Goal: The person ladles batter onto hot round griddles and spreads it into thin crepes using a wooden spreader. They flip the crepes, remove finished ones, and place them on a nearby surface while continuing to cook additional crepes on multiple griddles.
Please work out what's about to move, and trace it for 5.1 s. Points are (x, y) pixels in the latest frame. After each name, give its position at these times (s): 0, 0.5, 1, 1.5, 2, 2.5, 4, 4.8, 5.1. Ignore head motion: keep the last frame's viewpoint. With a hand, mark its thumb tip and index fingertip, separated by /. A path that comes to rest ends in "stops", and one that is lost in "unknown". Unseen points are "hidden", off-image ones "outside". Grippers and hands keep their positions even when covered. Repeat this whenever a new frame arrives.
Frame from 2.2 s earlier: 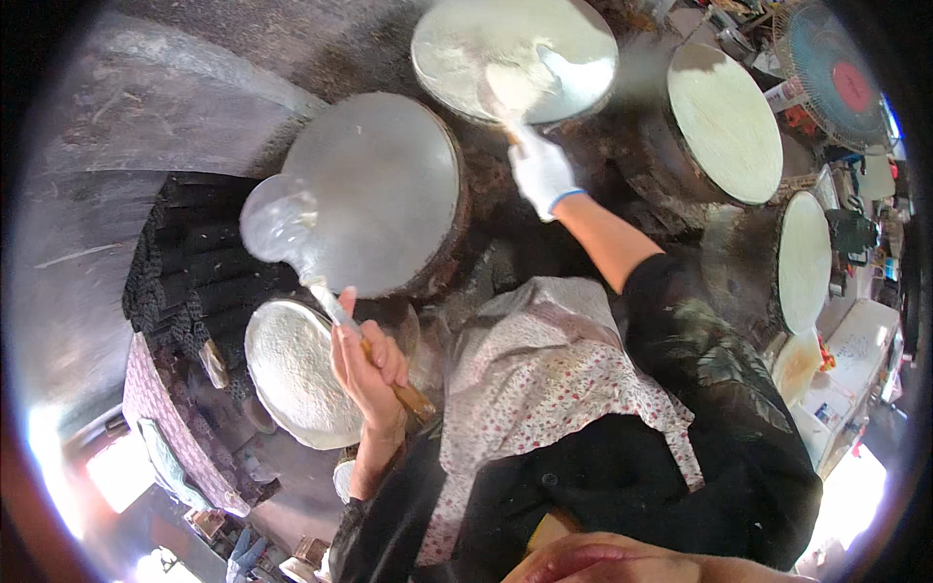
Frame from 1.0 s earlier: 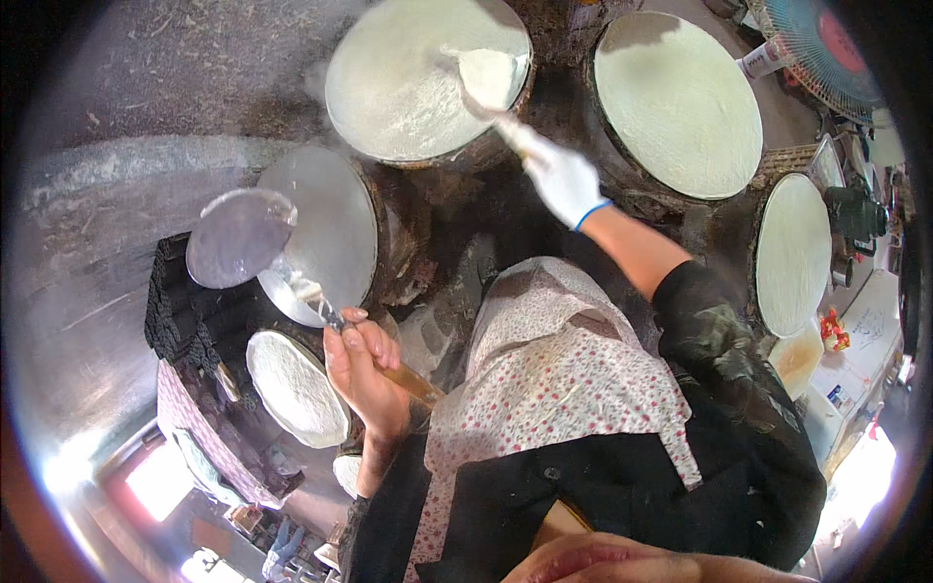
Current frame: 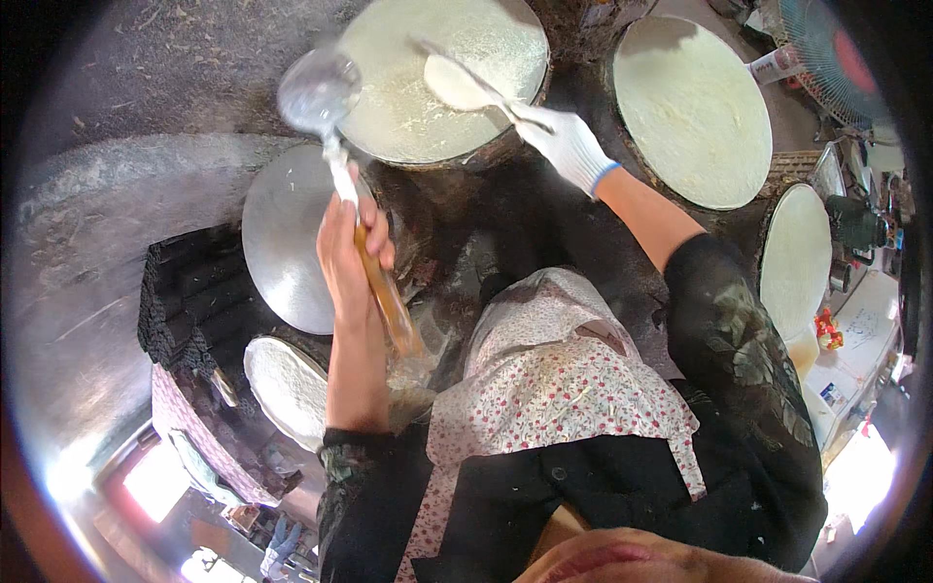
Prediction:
metal ladle with wooden handle: (340, 168) (435, 163) (354, 216) (306, 285) (325, 205) (247, 302) (314, 359) (350, 370) (354, 368)
long flat spreader: (478, 82) (496, 114) (498, 114) (403, 181) (404, 180) (356, 208) (300, 199) (283, 257) (275, 253)
left hand: (343, 198)/(360, 172) (439, 170)/(448, 170) (347, 255)/(373, 222) (305, 300)/(313, 281) (347, 233)/(328, 212) (272, 313)/(260, 296) (349, 389)/(324, 368) (381, 394)/(358, 379) (385, 392)/(361, 379)
right hand: (521, 129)/(514, 114) (541, 163)/(538, 144) (554, 187)/(552, 162) (476, 239)/(468, 206) (469, 258)/(467, 224) (391, 250)/(389, 218) (356, 225)/(351, 202) (338, 240)/(332, 227) (330, 237)/(322, 227)

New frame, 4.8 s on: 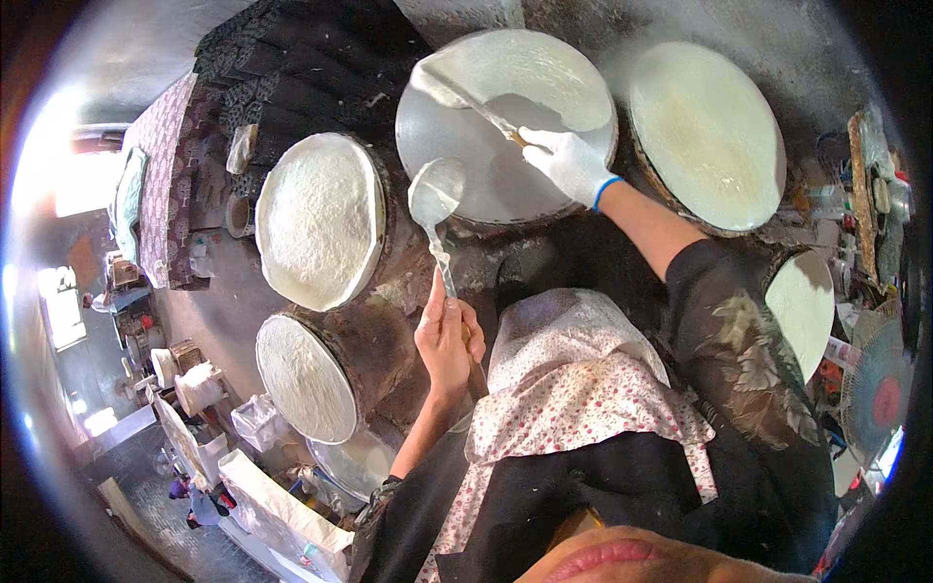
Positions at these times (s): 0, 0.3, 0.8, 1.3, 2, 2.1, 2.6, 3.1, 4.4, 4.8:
metal ladle with wooden handle: (440, 255) (444, 257) (444, 261) (434, 264) (388, 180) (396, 188) (444, 259) (274, 321) (379, 322) (397, 341)
long flat spreader: (474, 105) (477, 95) (476, 135) (517, 101) (488, 165) (510, 118) (569, 167) (384, 152) (535, 198) (572, 149)
left hand: (449, 303)/(436, 269) (454, 305)/(438, 271) (459, 305)/(442, 273) (448, 306)/(433, 277) (409, 217)/(389, 191) (417, 224)/(398, 199) (457, 308)/(442, 272) (293, 349)/(307, 312) (392, 362)/(409, 355) (422, 378)/(435, 367)
right hand: (542, 151)/(537, 135) (543, 142)/(534, 126) (547, 155)/(536, 139) (551, 128)/(545, 114) (574, 173)/(559, 156) (577, 144)/(561, 124) (631, 205)/(620, 173) (403, 221)/(402, 181) (548, 259)/(549, 227) (592, 214)/(587, 185)

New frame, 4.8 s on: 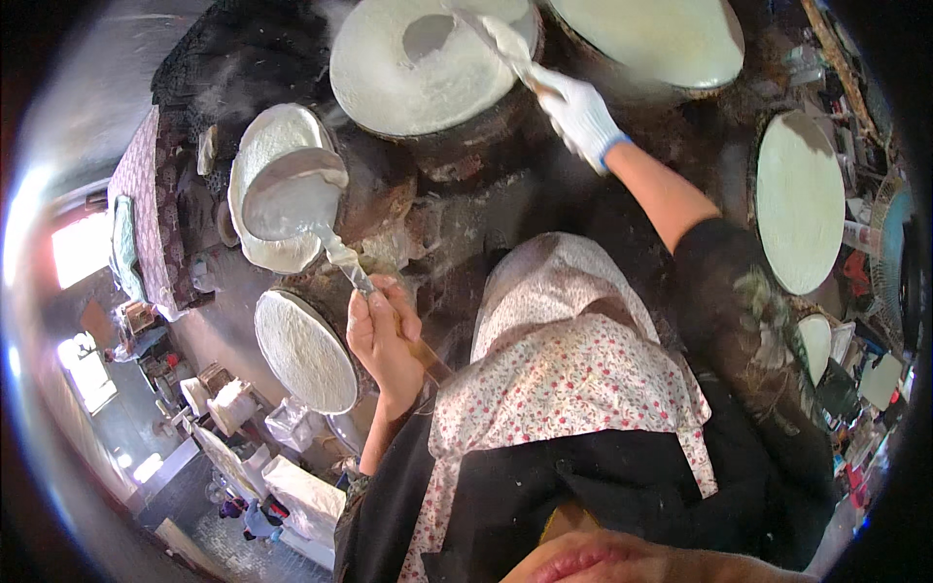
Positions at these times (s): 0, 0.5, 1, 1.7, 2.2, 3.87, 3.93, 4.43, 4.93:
metal ladle with wooden handle: (341, 257) (362, 238) (373, 225) (347, 232) (341, 242) (381, 145) (360, 146) (322, 206) (316, 379)
long flat spreader: (496, 47) (482, 66) (494, 45) (454, 30) (456, 42) (427, 100) (424, 84) (468, 96) (401, 162)
left hand: (374, 292)/(387, 278) (397, 278)/(409, 267) (399, 267)/(416, 258) (370, 273)/(384, 266) (359, 278)/(374, 272) (377, 145)/(387, 136) (355, 157)/(368, 139) (322, 237)/(333, 212) (324, 397)/(324, 379)
right hand: (536, 103)/(524, 78) (545, 131)/(533, 102) (544, 123)/(543, 94) (498, 80)/(492, 67) (492, 97)/(495, 76) (500, 137)/(495, 120) (506, 131)/(501, 113) (527, 148)/(519, 123) (462, 218)/(449, 188)

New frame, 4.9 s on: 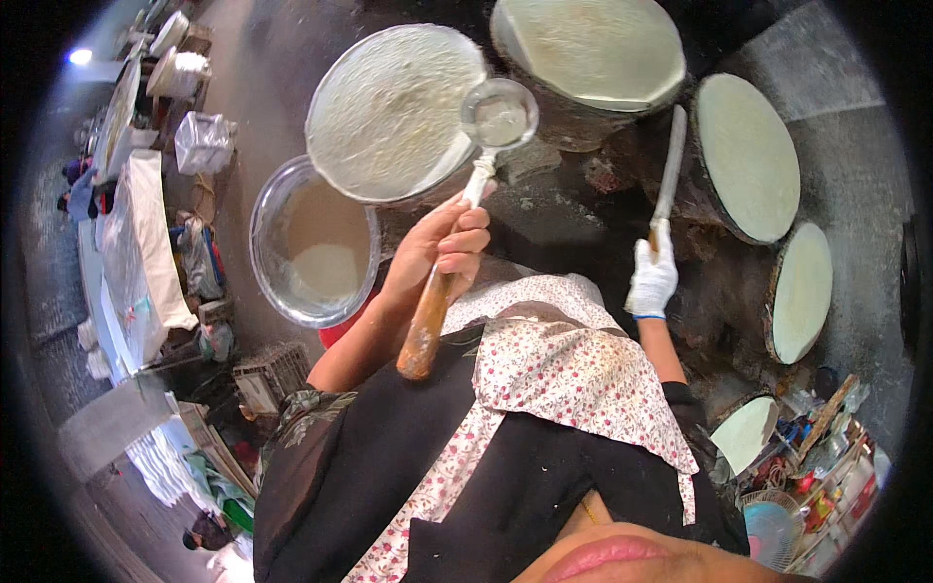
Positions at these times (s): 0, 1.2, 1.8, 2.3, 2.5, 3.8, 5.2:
metal ladle with wooden handle: (480, 175) (314, 251) (369, 188) (389, 172) (382, 173) (414, 128) (596, 526)
long flat spreader: (671, 172) hidden (607, 30) (600, 22) (587, 18) (649, 253) (432, 555)
thin round crepe: (395, 114) hidden (593, 38) (595, 34) (597, 35) (588, 302) (511, 531)
thin round crepe: (590, 47) (590, 47) hidden hidden hidden (550, 281) hidden
left hand: (455, 196)/(486, 186) (306, 286)/(326, 249) (354, 227)/(377, 192) (370, 210)/(400, 177) (362, 210)/(389, 178) (372, 152)/(417, 138) (576, 537)/(588, 521)
right hand: (644, 240)/(662, 220) outside (618, 87)/(620, 71) (628, 85)/(630, 68) (607, 98)/(611, 60) (559, 345)/(568, 343) (457, 545)/(454, 541)

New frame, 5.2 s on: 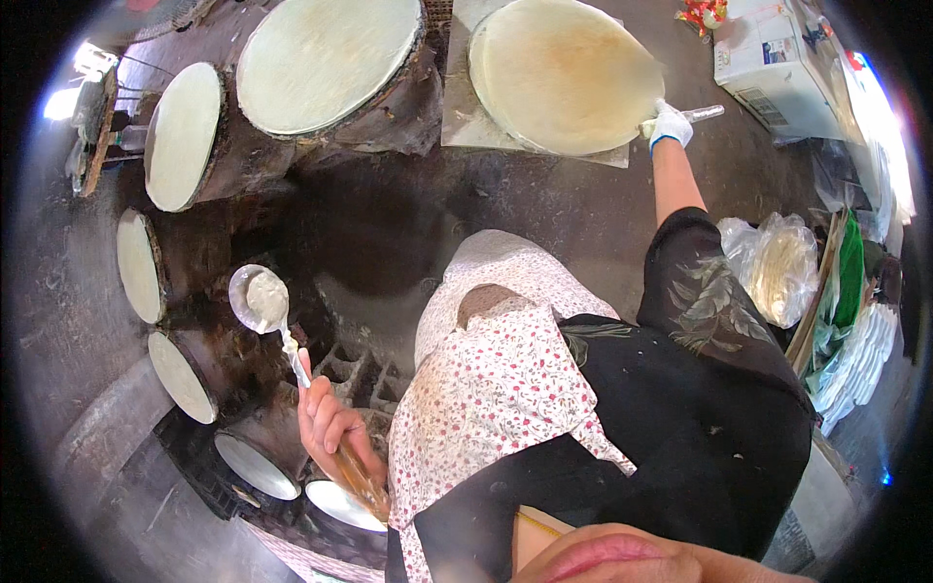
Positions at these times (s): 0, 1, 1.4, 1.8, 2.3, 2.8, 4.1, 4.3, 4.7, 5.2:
metal ladle with wooden handle: (293, 354) (293, 361) (292, 358) (288, 369) (301, 407) (401, 474) (485, 424) (474, 443) (467, 533) (477, 549)
long flat spreader: (694, 115) (703, 119) (674, 139) (618, 99) (516, 47) (297, 392) (453, 460) (456, 462) (453, 530) (427, 569)
thin round crepe: (566, 76) (569, 77) (555, 79) (530, 96) (530, 96) hidden hidden hidden hidden hidden
left hand: (299, 394)/(303, 349) (301, 401)/(304, 360) (297, 401)/(304, 362) (294, 407)/(298, 374) (312, 439)/(309, 405) (423, 487)/(408, 471) (487, 423)/(483, 424) (475, 442)/(479, 443) (473, 530)/(475, 532) (486, 548)/(493, 551)
right hand: (655, 98)/(655, 102) (668, 93)/(664, 102) (634, 118)/(632, 122) (563, 122)/(579, 107) (499, 143)/(518, 99) (370, 362)/(322, 374) (435, 463)/(439, 449) (443, 462)/(445, 449) (442, 516)/(442, 516) (415, 541)/(412, 552)

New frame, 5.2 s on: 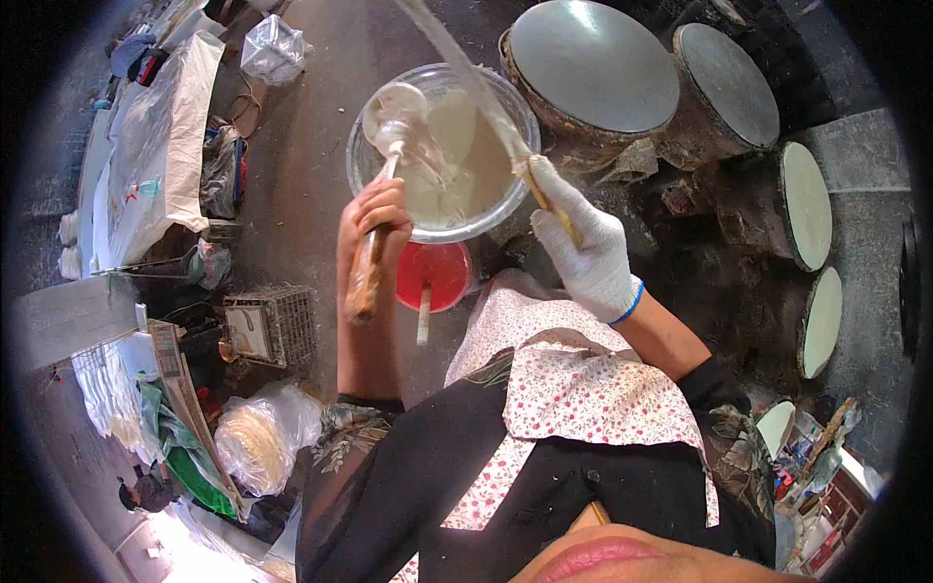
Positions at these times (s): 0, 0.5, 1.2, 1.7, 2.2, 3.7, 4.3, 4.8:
metal ladle with wooden handle: (391, 163) (325, 119) (759, 70) (758, 110) (755, 2) (684, 62) (701, 83) (708, 89)
long flat spreader: (481, 99) (522, 46) (803, 172) (778, 177) (772, 126) (755, 93) (742, 79) (765, 90)
left hand: (376, 173)/(365, 191) (314, 128)/(325, 128) (751, 62)/(754, 64) (750, 116)/(757, 106) (748, 22)/(753, 5) (679, 90)/(679, 67) (701, 115)/(696, 85) (714, 124)/(703, 94)
right hand: (543, 220)/(538, 169) (570, 170)/(571, 126) (779, 228)/(786, 207) (760, 219)/(768, 208) (758, 145)/(762, 145) (751, 127)/(755, 124) (751, 114)/(748, 103) (764, 114)/(761, 104)

